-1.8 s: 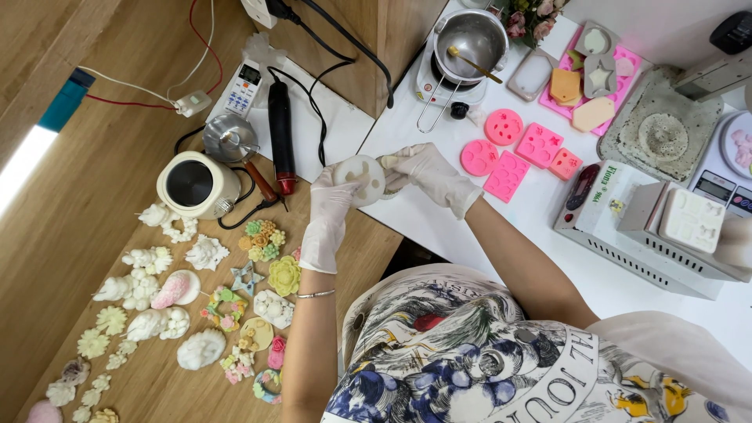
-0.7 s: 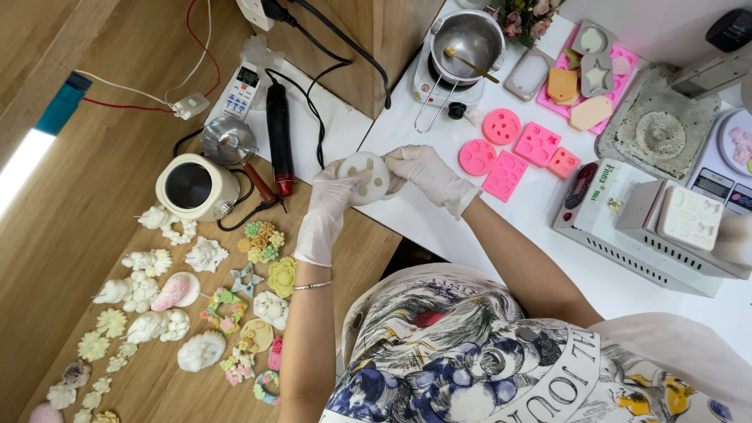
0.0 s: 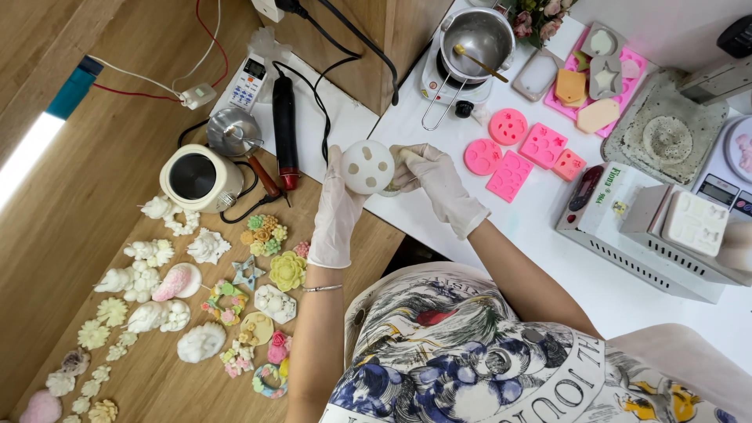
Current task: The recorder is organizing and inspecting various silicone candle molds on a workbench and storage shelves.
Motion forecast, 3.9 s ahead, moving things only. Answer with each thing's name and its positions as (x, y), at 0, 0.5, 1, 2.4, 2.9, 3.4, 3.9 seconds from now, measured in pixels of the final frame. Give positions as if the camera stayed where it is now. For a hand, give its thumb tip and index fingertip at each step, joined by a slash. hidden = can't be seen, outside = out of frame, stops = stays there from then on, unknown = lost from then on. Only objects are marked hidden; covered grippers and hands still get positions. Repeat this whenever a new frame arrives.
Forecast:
round white silicone mold: (368, 167) (383, 171) (395, 175) (383, 175) (383, 171) (385, 173) (381, 178)
small glass cup with colored bits: (399, 173) hidden hidden hidden hidden (394, 188) hidden
left hand: (333, 153)/(355, 149) (367, 157)/(367, 151) (368, 166)/(379, 175) (380, 190)/(391, 174) (378, 188)/(384, 177) (390, 185)/(380, 161) (388, 189)/(377, 168)
right hand: (402, 153)/(395, 161) (393, 155)/(387, 141) (409, 163)/(399, 151) (420, 157)/(406, 153) (427, 168)/(413, 155) (397, 160)/(395, 142) (395, 164)/(386, 161)

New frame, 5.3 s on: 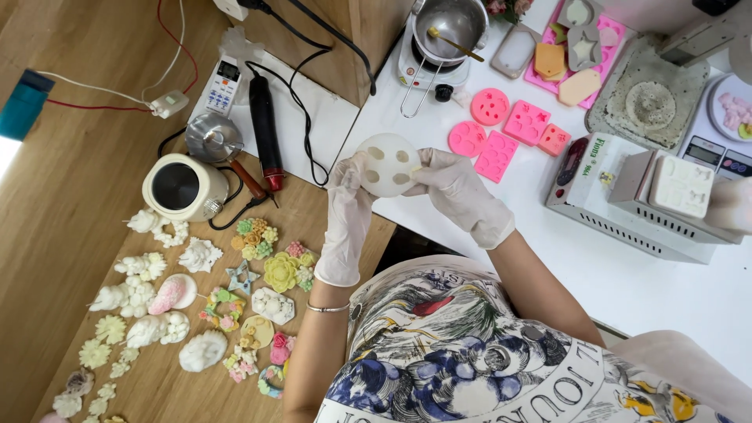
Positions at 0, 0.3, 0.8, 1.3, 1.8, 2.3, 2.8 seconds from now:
round white silicone mold: (388, 165) (406, 160) (448, 169) (532, 186) (546, 163) (539, 166) (546, 165)
small glass cup with colored bits: hidden hidden (388, 153) (398, 150) (398, 150) (402, 157) (455, 128)
left hand: (352, 168)/(360, 161) (369, 164)/(378, 150) (398, 164)/(390, 152) (416, 189)/(386, 113) (409, 178)/(391, 109) (410, 173)/(402, 124) (462, 149)/(460, 94)
right hand: (411, 173)/(403, 164) (433, 173)/(423, 160) (472, 182)/(467, 167) (540, 202)/(535, 197) (546, 182)/(541, 173) (535, 180)/(534, 192) (541, 190)/(544, 180)

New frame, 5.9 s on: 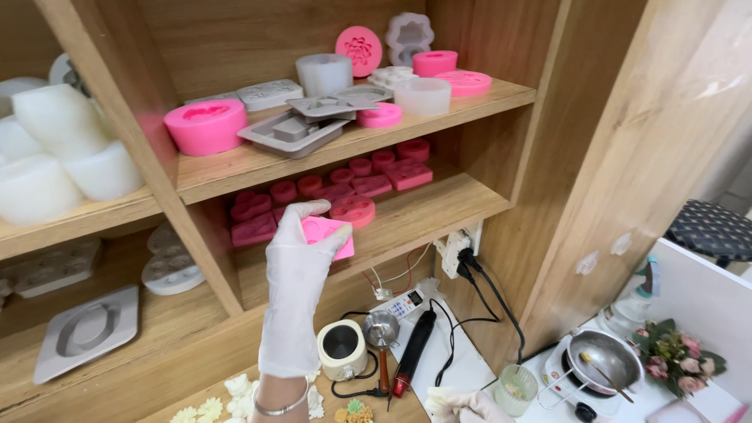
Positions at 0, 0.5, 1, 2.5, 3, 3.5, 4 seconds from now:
pink trapezoid silicone mold: (328, 236) (550, 373) outside outside outside outside hidden
left hand: (350, 236)/(326, 208) (532, 344)/(546, 331) outside outside outside outside outside

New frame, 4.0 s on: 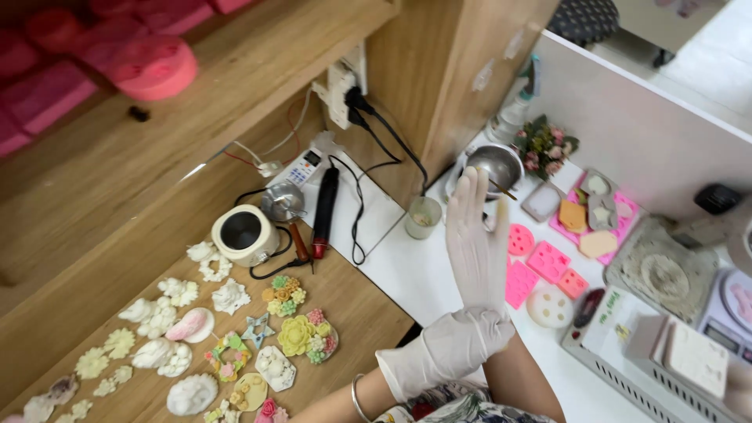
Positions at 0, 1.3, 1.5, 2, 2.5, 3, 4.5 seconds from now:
round coral-pink flower mold: (153, 67) (150, 76) (140, 70) (180, 40) (391, 181) (470, 269) (446, 281)
left hand: (498, 341)/(499, 333) (101, 121)/(21, 62) (90, 119)/(14, 55) (102, 81)/(35, 11) (381, 204)/(368, 158) (466, 268)/(469, 249) (429, 357)/(423, 341)
right hand: (507, 196)/(474, 168) (120, 120)/(90, 9) (105, 122)/(64, 1) (131, 115)/outside (428, 195)/(414, 153) (518, 270)/(500, 263) (456, 286)/(467, 291)

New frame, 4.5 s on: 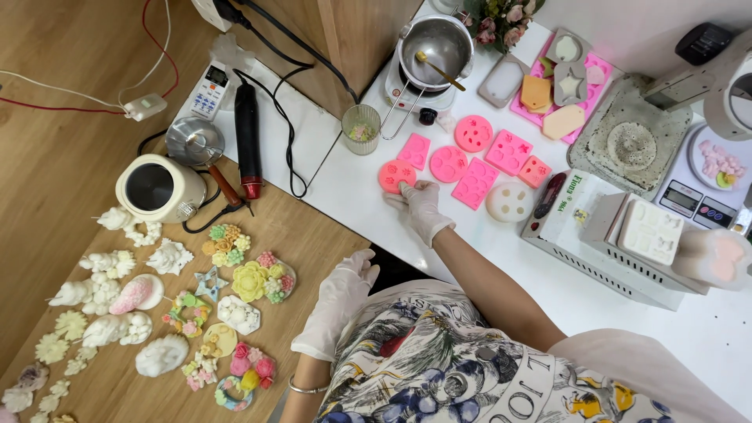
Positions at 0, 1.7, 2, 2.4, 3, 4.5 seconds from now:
small pink rectangular mold: outside outside hidden hidden hidden (163, 337)
left hand: (377, 270)/(370, 255) outside outside outside outside (272, 329)/(211, 309)
right hand: (402, 183)/(415, 185) (69, 224)/(58, 219) outside outside outside (277, 227)/(202, 225)

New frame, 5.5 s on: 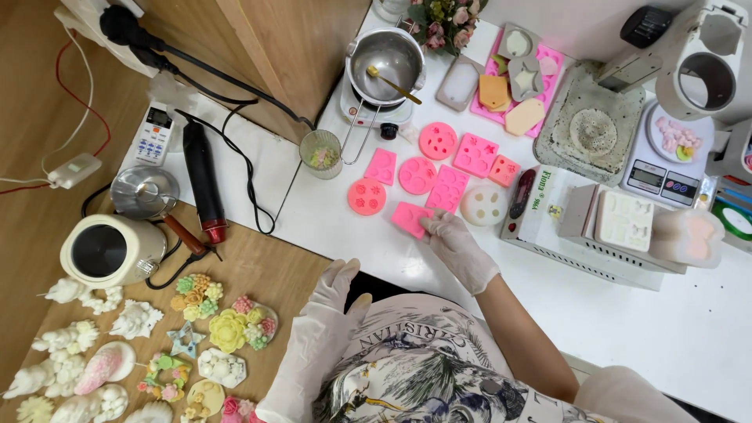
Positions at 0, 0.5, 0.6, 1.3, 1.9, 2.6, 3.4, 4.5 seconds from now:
small pink rectangular mold: (412, 220) (405, 208) (408, 209) (393, 215) stops
pink rectangular silicone mold: outside outside outside outside outside outside outside (409, 245)
left hand: (366, 300)/(354, 264) (356, 298)/(342, 264) (353, 304)/(337, 271) (317, 366)/(301, 335) outside outside outside (351, 294)/(334, 269)
right hand: (424, 223)/(425, 211) (412, 217)/(419, 210) (411, 219)/(407, 217) unknown

